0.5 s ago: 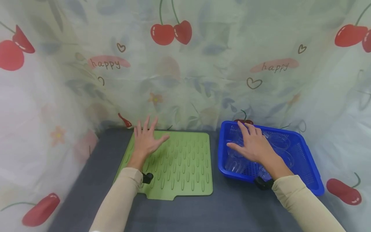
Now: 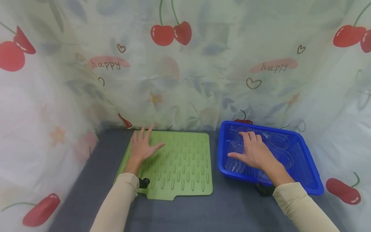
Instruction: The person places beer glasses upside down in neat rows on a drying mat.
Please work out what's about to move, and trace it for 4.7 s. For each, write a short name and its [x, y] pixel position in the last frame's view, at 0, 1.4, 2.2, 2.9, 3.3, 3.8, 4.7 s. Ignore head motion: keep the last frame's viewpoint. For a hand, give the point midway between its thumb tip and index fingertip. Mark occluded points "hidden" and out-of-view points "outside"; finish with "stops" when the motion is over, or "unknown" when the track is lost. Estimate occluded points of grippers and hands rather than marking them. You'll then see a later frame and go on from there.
clear beer glass with handle: [237, 161] [237, 159] [237, 155] [240, 142] [232, 136] [219, 129] [190, 132]
left hand: [159, 133] [147, 148] [146, 148] unknown
right hand: [233, 142] [231, 150] [233, 146] [240, 133] [241, 127] [230, 122] [202, 126]

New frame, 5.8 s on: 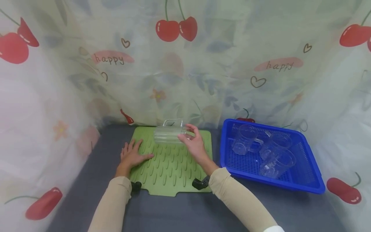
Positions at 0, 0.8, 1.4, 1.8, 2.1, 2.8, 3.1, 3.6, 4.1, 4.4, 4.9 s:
clear beer glass with handle: [170, 135] [162, 135] [161, 134] [161, 135] [159, 136] [159, 135] [160, 136] [158, 137] [158, 137] [162, 135] [162, 135]
left hand: [148, 145] [149, 143] [148, 128] [148, 127] [148, 126] [150, 126] [155, 127] [160, 128] [158, 130] [152, 137] [148, 146]
right hand: [182, 129] [174, 129] [173, 129] [172, 129] [172, 129] [170, 132] [167, 136] [162, 139] [161, 139] [165, 137] [165, 136]

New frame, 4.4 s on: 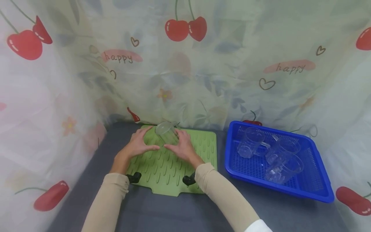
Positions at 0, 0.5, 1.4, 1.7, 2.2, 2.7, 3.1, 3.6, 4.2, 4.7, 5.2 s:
left hand: [157, 136] [153, 145] unknown
right hand: [170, 136] [170, 135] [165, 130] [163, 132] [164, 133] [164, 132] [166, 132] [173, 131] [179, 127] unknown

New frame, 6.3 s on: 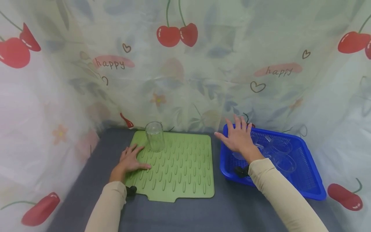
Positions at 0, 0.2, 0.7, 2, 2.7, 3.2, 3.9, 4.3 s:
clear beer glass with handle: [242, 151] [242, 151] [242, 151] [241, 143] [242, 134] [238, 124] [223, 123] [215, 126]
right hand: [220, 124] [225, 125] [234, 129] [237, 134] [240, 125] [240, 117] [231, 115] [225, 119]

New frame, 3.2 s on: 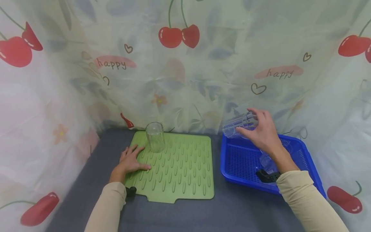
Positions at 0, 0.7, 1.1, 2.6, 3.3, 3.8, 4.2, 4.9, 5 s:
clear beer glass with handle: [239, 125] [225, 124] [217, 127] [195, 137] [194, 140] stops
left hand: [149, 155] [149, 155] [149, 154] [149, 155] [149, 155] [147, 147] [152, 134] [172, 130] [175, 131]
right hand: [240, 119] [232, 116] [226, 121] [204, 131] [201, 133] stops

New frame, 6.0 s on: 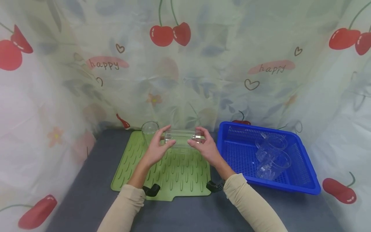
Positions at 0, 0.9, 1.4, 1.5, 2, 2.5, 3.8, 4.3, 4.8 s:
left hand: [174, 132] [177, 135] [179, 136] [178, 136] [166, 134] [149, 134] [142, 151] stops
right hand: [192, 133] [184, 142] [181, 143] [181, 143] [182, 139] [182, 135] [184, 136] stops

